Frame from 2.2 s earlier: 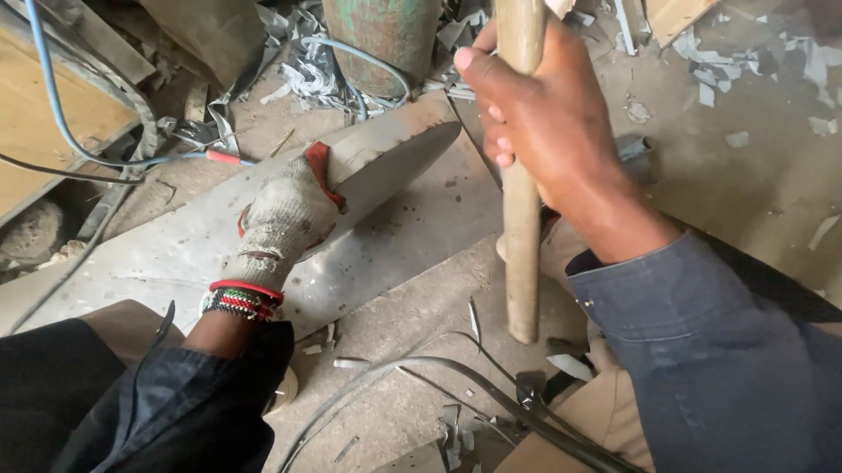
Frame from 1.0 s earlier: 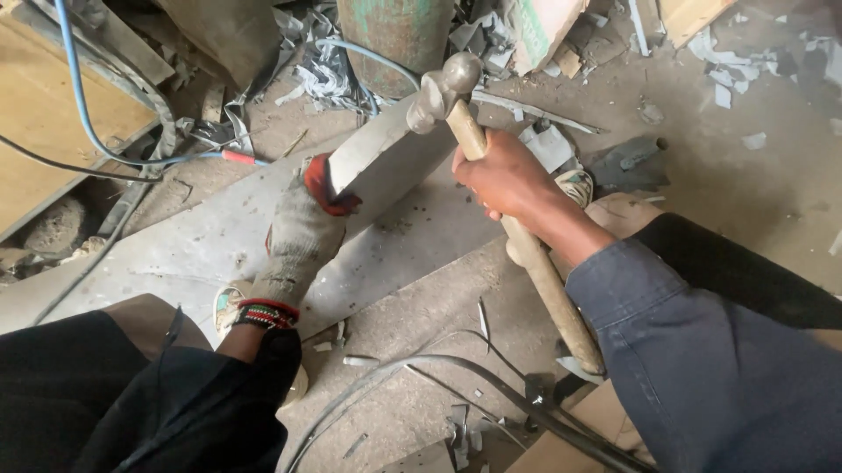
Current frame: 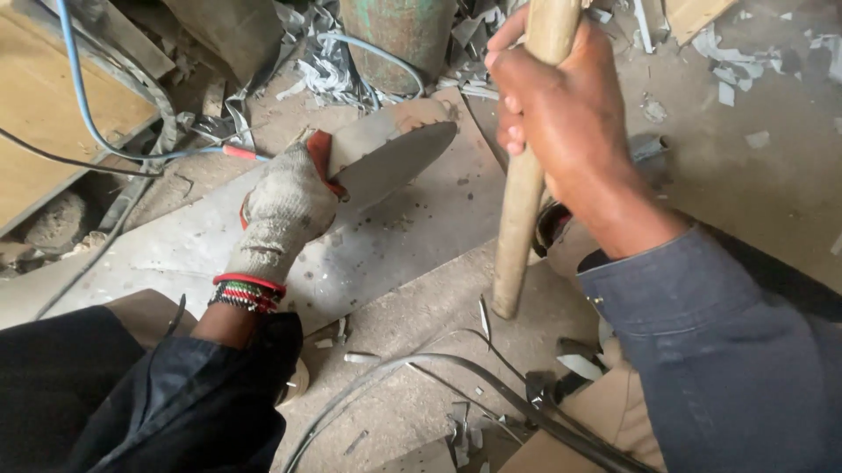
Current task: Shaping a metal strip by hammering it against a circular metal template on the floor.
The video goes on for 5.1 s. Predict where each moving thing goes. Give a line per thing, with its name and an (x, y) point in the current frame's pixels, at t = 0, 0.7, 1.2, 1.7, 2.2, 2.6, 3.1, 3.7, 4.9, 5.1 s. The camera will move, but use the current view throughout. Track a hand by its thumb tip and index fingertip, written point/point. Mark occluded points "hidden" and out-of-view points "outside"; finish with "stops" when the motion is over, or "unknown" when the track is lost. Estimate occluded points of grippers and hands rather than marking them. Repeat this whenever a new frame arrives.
ball-peen hammer with wooden handle: (533, 125) (479, 208) (487, 198) (522, 126) (518, 117) (498, 169) (498, 193) (539, 113) (490, 139) (489, 237)
left hand: (334, 194)/(323, 172) (352, 172)/(334, 148) (335, 190)/(292, 145) (339, 197)/(326, 174) (333, 196)/(321, 172) (340, 194)/(324, 162) (348, 188)/(331, 147) (328, 202)/(316, 184) (358, 180)/(328, 155) (355, 171)/(330, 149)
right hand: (486, 80)/(488, 73) (432, 163)/(436, 163) (445, 153)/(450, 166) (484, 68)/(504, 72) (472, 47)/(486, 49) (457, 111)/(450, 98) (456, 157)/(454, 153) (484, 11)/(511, 29) (442, 104)/(439, 99) (441, 178)/(441, 181)

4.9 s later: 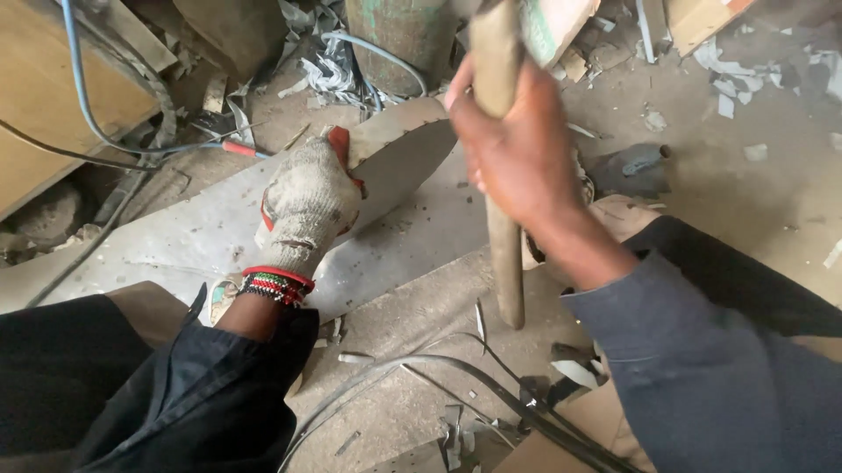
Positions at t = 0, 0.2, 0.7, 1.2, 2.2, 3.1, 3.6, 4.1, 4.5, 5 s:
ball-peen hammer with wooden handle: (499, 138) (493, 237) (535, 211) (520, 250) (473, 233) (510, 113) (502, 137) (517, 144) (487, 217) (483, 231)
round metal disc with strip rim: (371, 171) (369, 178) (369, 171) (367, 168) (376, 168) (342, 179) (362, 164) (360, 171) (367, 162) (365, 169)
left hand: (363, 175)/(333, 149) (359, 166)/(335, 143) (339, 198)/(324, 173) (329, 186)/(326, 169) (361, 172)/(348, 136) (338, 178)/(322, 152) (354, 184)/(327, 139) (347, 173)/(330, 142) (365, 159)/(343, 138) (366, 170)/(337, 88)
right hand: (452, 101)/(449, 95) (447, 176)/(446, 179) (480, 137)/(481, 142) (465, 186)/(470, 180) (429, 179)/(431, 178) (468, 62)/(481, 57) (465, 73)/(476, 70) (473, 100)/(477, 85) (440, 166)/(436, 160) (434, 177)/(431, 174)

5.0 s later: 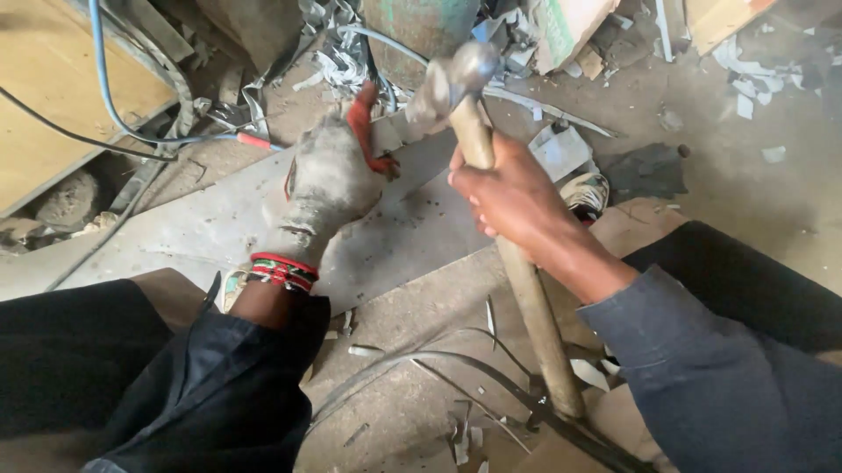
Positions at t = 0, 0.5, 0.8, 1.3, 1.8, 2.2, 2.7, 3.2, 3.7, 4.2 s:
ball-peen hammer with wooden handle: (504, 223) (498, 217) (553, 106) (524, 142) (524, 153) (513, 222) (501, 228) (512, 229) (548, 161) (503, 233)
left hand: (386, 161)/(359, 78) (369, 175)/(356, 152) (369, 176)/(351, 160) (380, 174)/(364, 141) (379, 177)/(362, 139) (377, 180)/(363, 146) (394, 176)/(376, 145) (380, 177)/(362, 142) (368, 172)/(359, 95) (363, 172)/(357, 147)
right hand: (457, 168)/(453, 166) (457, 178)/(454, 179) (496, 69)/(496, 74) (482, 113)/(472, 104) (471, 106)/(467, 107) (463, 190)/(458, 188) (455, 191)/(448, 189) (463, 192)/(460, 195) (494, 74)/(497, 54) (470, 159)/(484, 159)

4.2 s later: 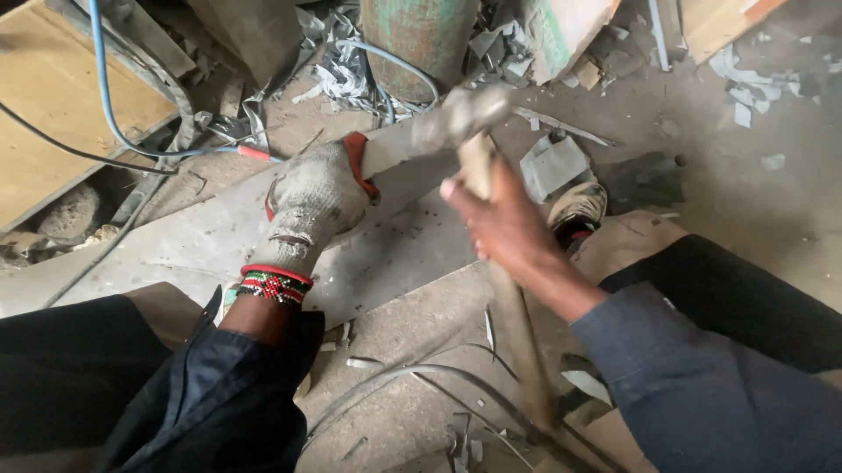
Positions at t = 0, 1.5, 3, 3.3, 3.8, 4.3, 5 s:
ball-peen hammer with wooden handle: (497, 250) (523, 236) (527, 122) (508, 228) (612, 113) (496, 206) (515, 107)
round metal disc with strip rim: (384, 171) (373, 166) (369, 178) (370, 186) (370, 177) (368, 184) (377, 174)
left hand: (360, 188)/(354, 164) (356, 190)/(331, 121) (368, 181)/(361, 141) (396, 180)/(381, 149) (344, 191)/(331, 167) (365, 181)/(345, 148) (369, 176)/(356, 151)
right hand: (464, 177)/(478, 176) (480, 180)/(476, 173) (462, 77)/(474, 75) (458, 185)/(458, 186) (632, 19)/(635, 35) (457, 149)/(450, 139) (459, 73)/(458, 69)

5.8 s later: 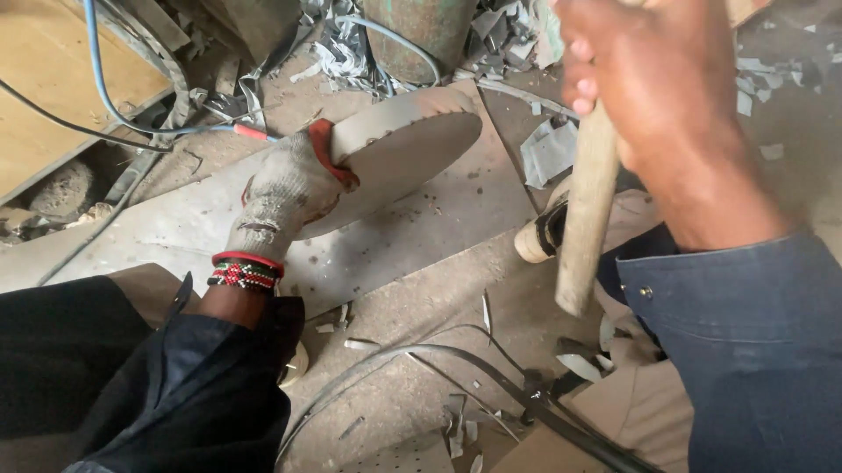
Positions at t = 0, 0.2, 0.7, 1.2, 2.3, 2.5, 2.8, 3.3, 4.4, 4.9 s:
ball-peen hammer with wooden handle: (605, 99) (547, 120) (525, 121) (515, 109) (493, 202) (520, 222) (505, 149) (498, 150) (528, 131) (516, 115)
round metal disc with strip rim: (379, 160) (382, 160) (383, 155) (383, 158) (377, 149) (381, 151) (377, 141) (372, 146) (385, 152) (366, 157)
left hand: (344, 182)/(330, 153) (350, 171)/(333, 153) (360, 155)/(342, 142) (370, 158)/(350, 136) (343, 172)/(343, 146) (349, 181)/(360, 145) (343, 171)/(347, 139) (352, 164)/(346, 115) (350, 194)/(345, 169) (340, 176)/(335, 148)
right hand: (570, 15)/(582, 20) (504, 71)/(516, 66) (482, 77)/(483, 56) (469, 81)/(452, 82) (463, 135)/(479, 136) (462, 137)/(468, 139) (468, 123)/(465, 117) (452, 118)/(448, 111) (483, 99)/(479, 99) (462, 94)/(462, 96)

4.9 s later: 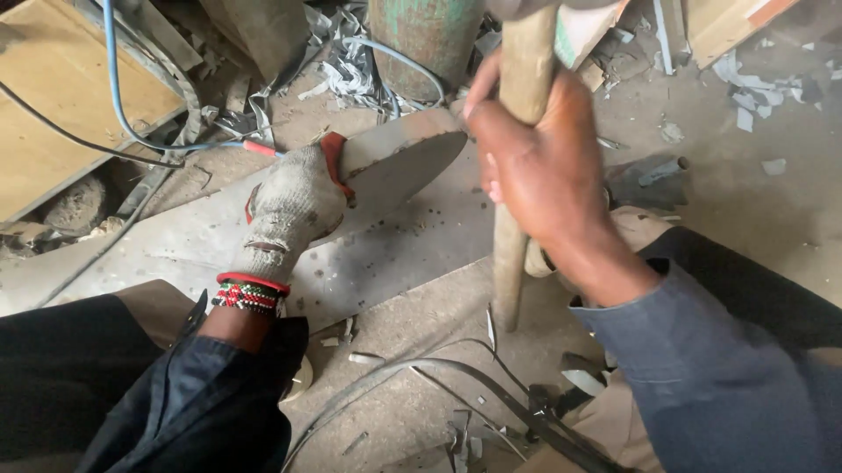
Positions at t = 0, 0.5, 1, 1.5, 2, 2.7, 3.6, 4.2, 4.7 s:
ball-peen hammer with wooden handle: (518, 138) (555, 125) (564, 142) (529, 143) (545, 161) (508, 156) (519, 223) (494, 190) (508, 214)
round metal disc with strip rim: (371, 173) (386, 165) (396, 161) (385, 168) (390, 167) (392, 168) (385, 166) (388, 163) (382, 176)
left hand: (345, 193)/(340, 165) (386, 180)/(363, 128) (388, 174)/(377, 120) (370, 176)/(356, 147) (391, 185)/(343, 101) (386, 173)/(366, 142) (358, 191)/(347, 169) (372, 185)/(353, 155) (376, 190)/(357, 149)
right hand: (466, 118)/(466, 121) (504, 93)/(501, 78) (517, 101)/(512, 88) (481, 109)/(478, 110) (498, 120)/(496, 121) (470, 131)/(466, 136) (480, 183)/(478, 179) (452, 168)/(450, 165) (453, 167)/(454, 178)

